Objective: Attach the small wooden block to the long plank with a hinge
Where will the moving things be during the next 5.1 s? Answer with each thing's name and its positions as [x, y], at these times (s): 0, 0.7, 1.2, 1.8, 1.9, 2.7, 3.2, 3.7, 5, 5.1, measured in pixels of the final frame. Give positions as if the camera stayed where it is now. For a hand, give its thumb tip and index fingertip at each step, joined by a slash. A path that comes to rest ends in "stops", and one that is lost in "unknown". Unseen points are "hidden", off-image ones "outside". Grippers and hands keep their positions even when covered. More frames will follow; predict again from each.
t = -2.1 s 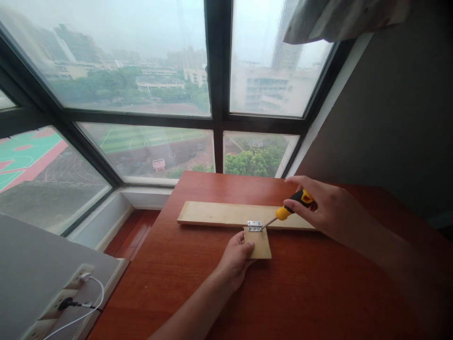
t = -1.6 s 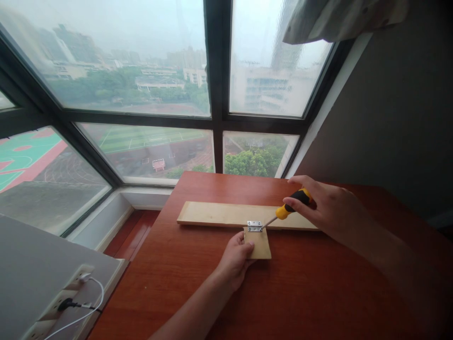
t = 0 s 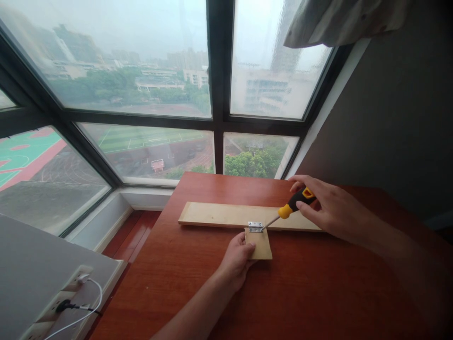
right hand: [296, 200]/[289, 184] [292, 198]/[290, 180] [294, 197]/[294, 186] [297, 202]/[292, 186] [300, 208]/[289, 187] [294, 200]/[291, 185] [294, 201]/[287, 183] [296, 207]/[285, 185] [297, 199]/[295, 188] [302, 204]/[291, 190]

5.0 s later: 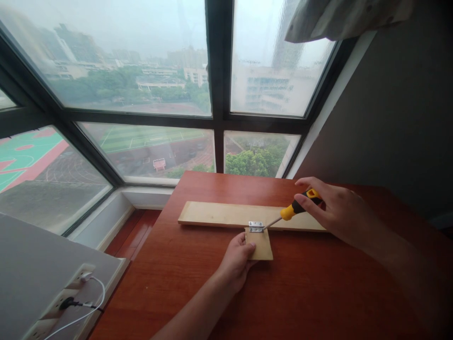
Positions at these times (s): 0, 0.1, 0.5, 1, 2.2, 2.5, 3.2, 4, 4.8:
right hand: [298, 198]/[296, 188] [303, 204]/[292, 189] [297, 199]/[298, 186] [301, 200]/[295, 185] [291, 199]/[292, 186] [292, 205]/[284, 185] [294, 206]/[281, 179] [290, 202]/[284, 182] [287, 200]/[287, 184]

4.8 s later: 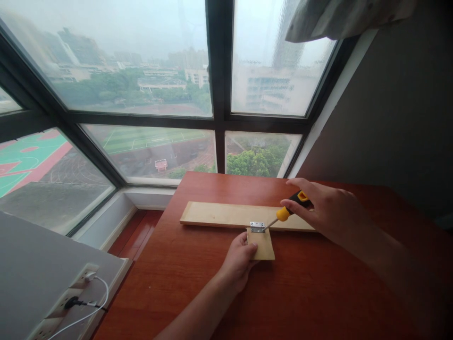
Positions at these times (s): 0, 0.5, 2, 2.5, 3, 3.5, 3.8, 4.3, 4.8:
right hand: [289, 200]/[289, 184] [288, 201]/[292, 187] [287, 198]/[287, 182] [285, 199]/[287, 183] [292, 196]/[292, 185] [298, 197]/[294, 182] [297, 196]/[306, 202] [297, 202]/[295, 189] [300, 204]/[296, 196]

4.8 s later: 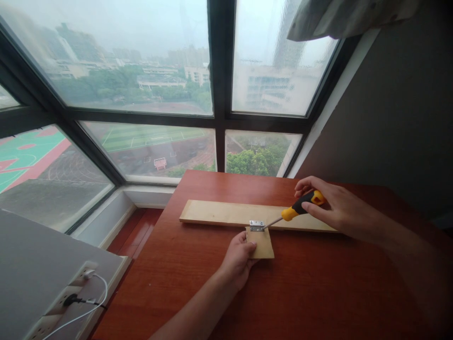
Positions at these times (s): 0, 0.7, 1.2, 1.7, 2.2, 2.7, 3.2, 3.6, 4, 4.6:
yellow and black screwdriver: [295, 210] [297, 211] [294, 212] [296, 215] [293, 234] stops
small wooden block: [260, 245] [261, 245] [261, 243] [261, 243] [258, 242] [255, 241] [255, 226] [254, 211] stops
left hand: [259, 244]/[259, 233] [260, 244]/[259, 234] [260, 244]/[260, 232] [262, 245]/[262, 234] [246, 248]/[249, 237] [242, 238]/[253, 230] [242, 227]/[250, 214] [247, 209]/[248, 199] [246, 204]/[244, 204] [246, 201]/[248, 199]
right hand: [300, 202]/[296, 195] [298, 193]/[306, 204] [294, 195]/[306, 204] [317, 199]/[310, 208] [297, 246]/[287, 237] [286, 232]/[289, 245] [286, 230]/[287, 240] stops

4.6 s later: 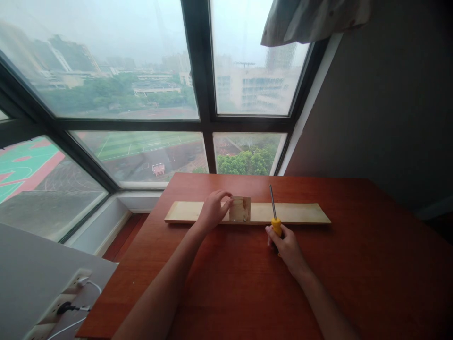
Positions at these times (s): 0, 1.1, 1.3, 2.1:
yellow and black screwdriver: [277, 227] [267, 226] [266, 227] [289, 208]
small wooden block: [240, 210] [240, 238] [240, 238] [272, 214]
long wooden plank: [252, 212] [252, 212] [247, 211] [276, 195]
small metal hinge: hidden [239, 222] [239, 222] [269, 202]
left hand: [231, 201]/[233, 199] [220, 226]/[225, 215] [223, 223]/[229, 212] [258, 203]/[257, 199]
right hand: [267, 226]/[270, 235] [269, 226]/[263, 231] [265, 228]/[264, 233] [289, 210]/[288, 211]

